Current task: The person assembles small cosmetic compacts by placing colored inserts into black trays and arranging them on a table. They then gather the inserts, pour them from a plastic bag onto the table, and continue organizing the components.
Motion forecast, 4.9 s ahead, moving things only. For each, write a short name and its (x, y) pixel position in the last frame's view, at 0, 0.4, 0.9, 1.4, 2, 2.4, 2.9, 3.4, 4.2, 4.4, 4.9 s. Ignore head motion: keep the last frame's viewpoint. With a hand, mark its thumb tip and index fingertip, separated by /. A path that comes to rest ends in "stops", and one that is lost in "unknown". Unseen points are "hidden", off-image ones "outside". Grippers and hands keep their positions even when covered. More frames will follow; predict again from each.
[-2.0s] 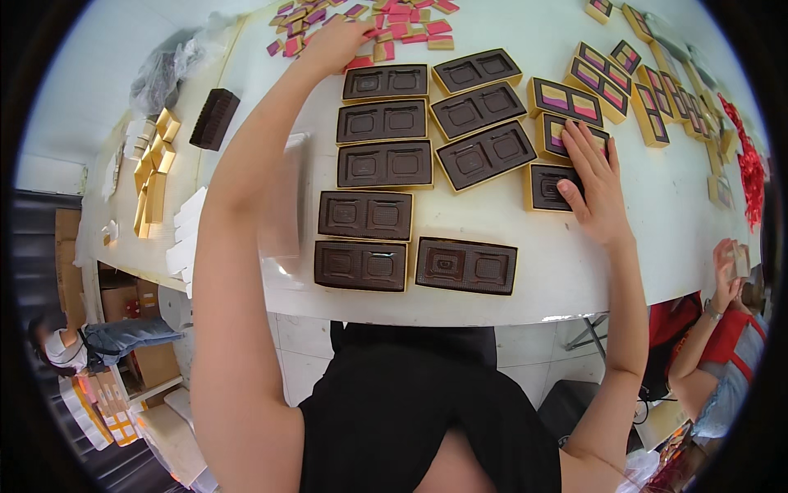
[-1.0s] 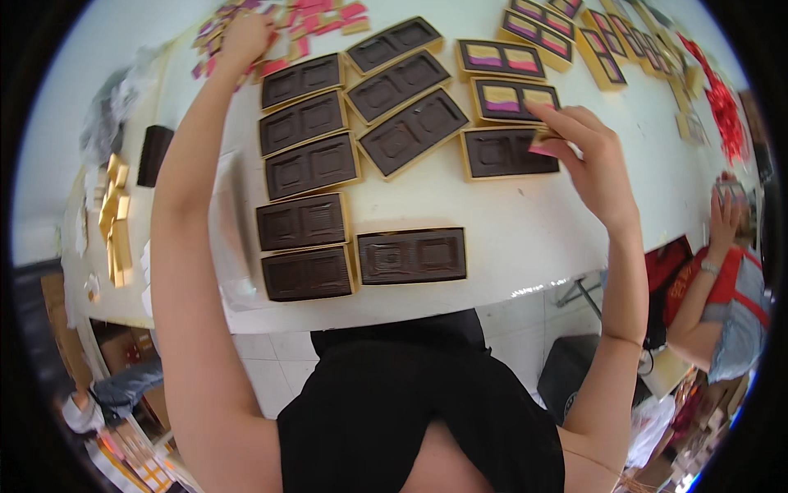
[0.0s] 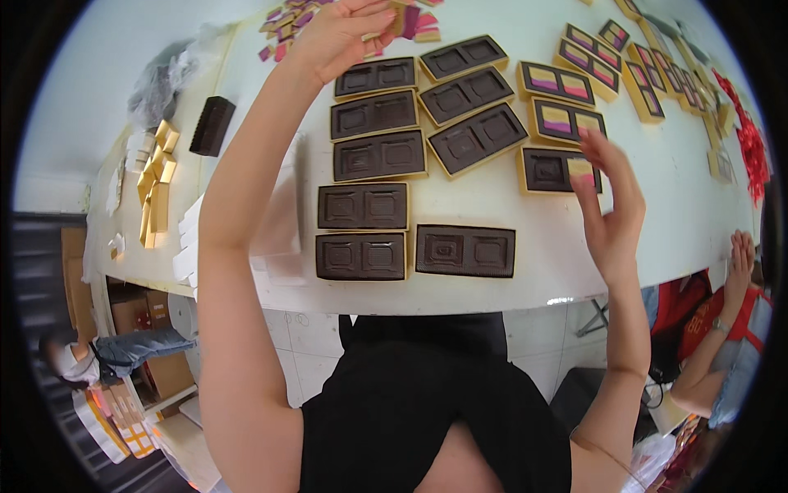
gold box with black tray: (568, 124) (568, 124) (568, 124) (568, 59) stops
gold box with black tray: (559, 171) (559, 171) (554, 170) (560, 91) (562, 93) (564, 95) (564, 95) (564, 95) (564, 95) (564, 95) (577, 80)
gold box with black tray: (477, 138) (477, 138) (477, 138) (477, 138) (477, 138) (477, 138) (468, 122) (494, 147) (494, 153) (505, 135) (537, 99)
purple and gold insert: (405, 21) (552, 165) (540, 172) (550, 91) (551, 92) (552, 93) (553, 94) (553, 94) (553, 94) (553, 94) hidden
purple and gold insert: hidden hidden hidden hidden (514, 109) (510, 94) (518, 125) (524, 158) hidden hidden hidden
pink and gold insert: hidden hidden hidden hidden hidden hidden hidden hidden hidden (495, 133) (534, 99)
left hand: (391, 10)/outside (552, 153)/(559, 126) (332, 27)/(325, 10) (323, 29)/(318, 16) (499, 114)/(526, 61) (467, 103)/(466, 51) (338, 23)/(330, 8) outside (469, 203)/(486, 160) (377, 13)/outside (357, 39)/(349, 30)
right hand: (573, 180)/(586, 131) (616, 135)/(614, 110) (537, 221)/(543, 159) (556, 123)/(551, 78) (534, 94)/(529, 65) (512, 90)/(514, 85) (493, 156)/(490, 104) (527, 195)/(525, 137) (514, 189)/(509, 140) (514, 160)/(508, 114) (550, 120)/(548, 86)

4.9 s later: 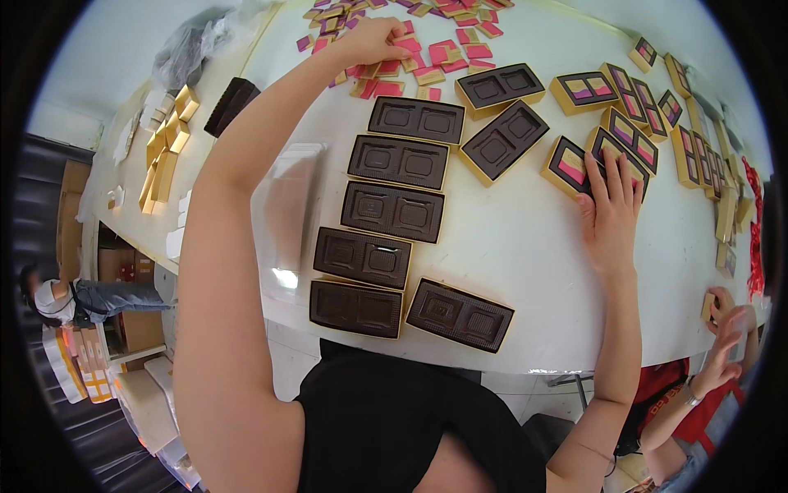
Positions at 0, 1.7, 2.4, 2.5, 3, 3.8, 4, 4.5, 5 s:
gold box with black tray: (576, 170) (590, 188) stops
gold box with black tray: (504, 142) (504, 142) (504, 142) (504, 142) (504, 142) (504, 142) (499, 164) stops
gold box with black tray: (500, 88) (523, 103) (529, 109) stops
pink and gold insert: (406, 46) hidden hidden (549, 115) stops
purple and gold insert: hidden hidden (534, 92) (541, 85) (514, 106) (522, 111) (514, 107) stops
pink and gold insert: hidden hidden hidden hidden hidden (492, 77) (487, 75) (505, 68) (549, 124)
left hand: (405, 51)/(400, 40) (367, 37)/(360, 31) (528, 94)/(545, 68) (523, 75)/(532, 49) (480, 108)/(480, 78) (492, 76)/(495, 52) (481, 85)/(486, 64) (499, 66)/(501, 63) (527, 110)/(537, 96)
right hand: (582, 191)/(589, 155) (585, 137)/(538, 102) (549, 84)/(533, 69) (551, 84)/(543, 67) (512, 96)/(491, 95) (547, 161)/(533, 122) (547, 176)/(538, 143) (562, 131)/(553, 89) (565, 141)/(565, 93)

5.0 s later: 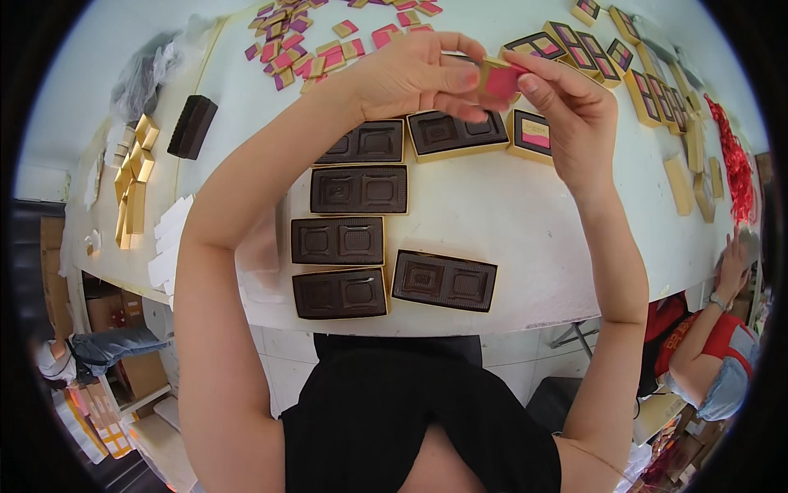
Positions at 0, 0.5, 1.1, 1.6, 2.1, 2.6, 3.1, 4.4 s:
gold box with black tray: (457, 132) (462, 131) (472, 141) (490, 177) (492, 180) (489, 175) (488, 175) (571, 53)
pink and gold insert: (499, 81) (483, 127) (493, 147) (512, 179) (511, 179) (510, 178) (509, 176) hidden
purple and gold insert: hidden hidden hidden (445, 87) (482, 183) hidden hidden hidden
left hand: (475, 71)/(483, 58) (312, 36)/(314, 28) (310, 50)/(288, 45) (439, 92)/(453, 85) (464, 200)/(508, 173) (441, 219)/(500, 192) (430, 217)/(482, 177) (356, 15)/(358, 7)
right hand: (516, 94)/(509, 49) (490, 156)/(477, 128) (509, 177)/(496, 148) (527, 208)/(517, 182) (522, 206)/(512, 180) (525, 205)/(515, 179) (524, 203)/(513, 179) (589, 72)/(606, 44)

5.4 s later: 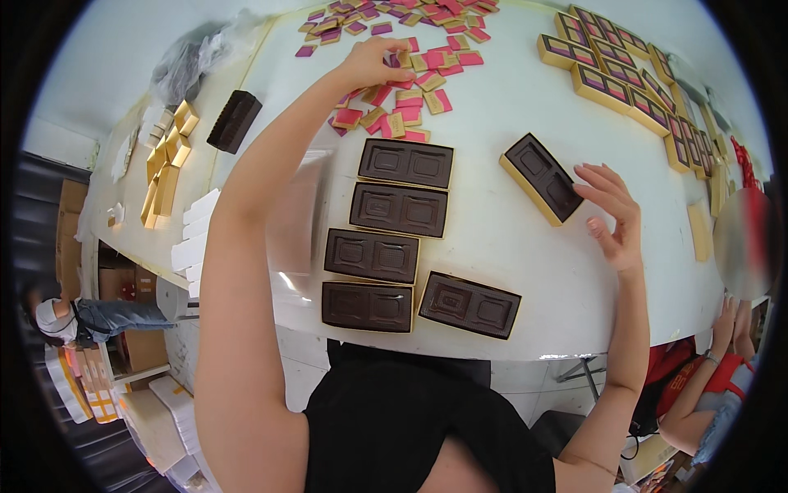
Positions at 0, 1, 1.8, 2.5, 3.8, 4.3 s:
gold box with black tray: (542, 179) (546, 202) (541, 198) (531, 196) (534, 175) (534, 175)
gold box with black tray: (469, 304) (469, 304) (469, 304) (469, 304) (468, 291) (490, 273)
purple and gold insert: (394, 59) (531, 196) (525, 189) (520, 188) stops
pink and gold insert: hidden hidden (515, 89) (551, 203) (555, 145) (555, 145)
pink and gold insert: hidden hidden hidden (420, 54) (489, 299) (510, 284)
left hand: (409, 79)/(403, 46) (516, 200)/(520, 179) (508, 73)/(511, 82) (424, 56)/(421, 49) (447, 220)/(450, 193) (384, 70)/(370, 63)
right hand: (583, 223)/(578, 189) (550, 231)/(543, 189) (558, 210)/(584, 166) (561, 219)/(561, 202) (494, 324)/(504, 288) (517, 310)/(528, 279)

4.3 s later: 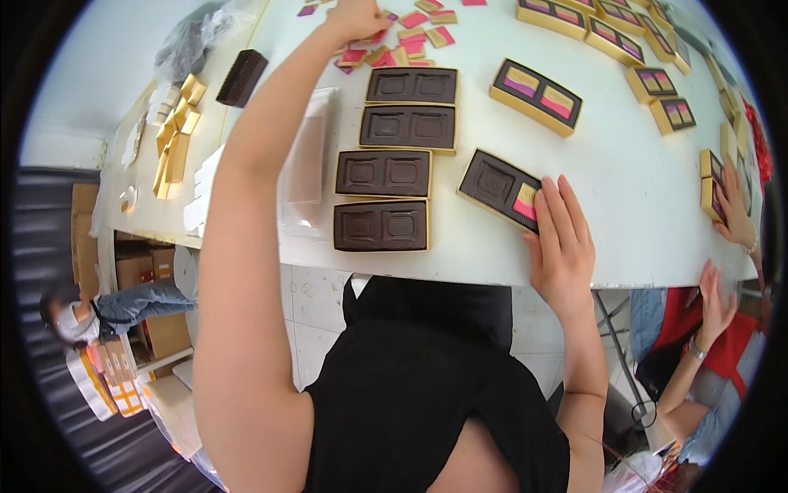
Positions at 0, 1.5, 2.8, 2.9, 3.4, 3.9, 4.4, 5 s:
gold box with black tray: (506, 191) (579, 142) stops
pink and gold insert: (527, 201) hidden (597, 151) stops
purple and gold insert: (387, 17) (568, 134) stops
pink and gold insert: hidden (429, 19) (437, 80) (438, 86) stops
pink and gold insert: hidden hidden hidden hidden hidden hidden (436, 62) (434, 125)
left hand: (388, 21)/(374, 16) (428, 37)/(421, 31) (401, 59)/(406, 61) (413, 74)/(417, 71) (418, 137)/(413, 88) (395, 24)/(391, 10) (426, 56)/(439, 58) (349, 30)/(354, 23)
right hand: (538, 234)/(545, 196) (582, 172)/(563, 134) unknown

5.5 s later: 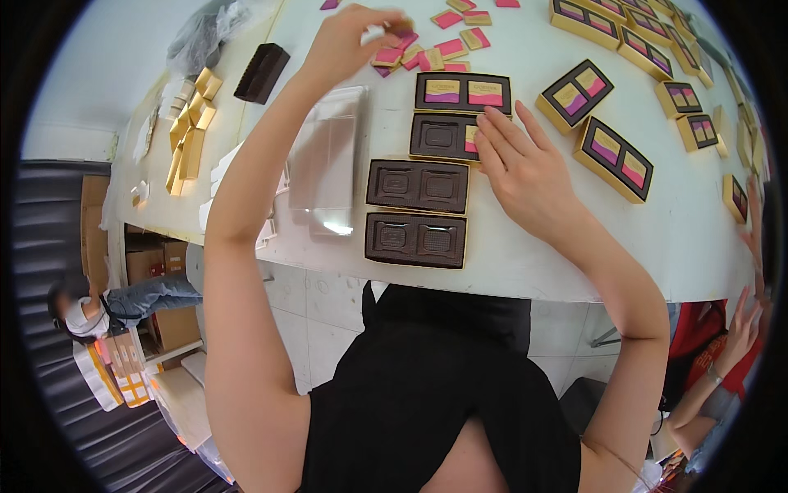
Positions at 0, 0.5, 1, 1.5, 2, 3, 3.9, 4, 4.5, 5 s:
gold box with black tray: (575, 95) (575, 95) (618, 99) (664, 84) stops
gold box with black tray: (463, 92) (463, 92) (530, 110) (599, 68) (592, 70) (605, 73) stops
gold box with black tray: (458, 138) (458, 138) (538, 160) (611, 109) (613, 112) (619, 115) stops
gold box with black tray: (417, 186) (417, 186) (417, 186) (417, 186) (417, 186) (487, 123) stops
gold box with black tray: (415, 239) (415, 239) (415, 239) (415, 239) (415, 239) (478, 172) stops
gold box with black tray: (614, 159) (614, 159) (650, 193) (691, 192) stops
pink and gold insert: (485, 94) (485, 94) (549, 113) hidden hidden (624, 78) stops
purple and gold insert: (442, 90) (442, 90) (514, 105) (593, 65) stops
pink and gold insert: (477, 139) (474, 140) (558, 163) hidden hidden (638, 120) stops
purple and gold insert: (399, 26) (441, 135) (521, 156) (606, 103) stops
pink and gold insert: hidden (381, 60) (382, 58) (374, 38) (427, 174) (506, 129) stops
purple and gold insert: hidden hidden hidden (380, 66) (380, 66) (420, 61) (473, 115) stops
pink and gold insert: hidden hidden hidden hidden hidden hidden hidden (429, 56) (474, 173) (493, 171)
left hand: (390, 49)/(406, 25) (422, 205)/(438, 133) (383, 68)/(389, 41) (368, 31)/(375, 28) (422, 166)/(433, 154) (433, 77)/(418, 52) (451, 86)/(450, 53) (434, 69)/(436, 43) (481, 184)/(481, 150) (375, 27)/(362, 19)
right hand: (492, 161)/(490, 137) (481, 165)/(484, 136) (552, 156)/(547, 110) (616, 100)/(612, 66) (561, 91)/(565, 48) (501, 200)/(518, 124) (496, 212)/(515, 126) (495, 212)/(515, 124) (497, 211)/(522, 120) (503, 232)/(493, 163)

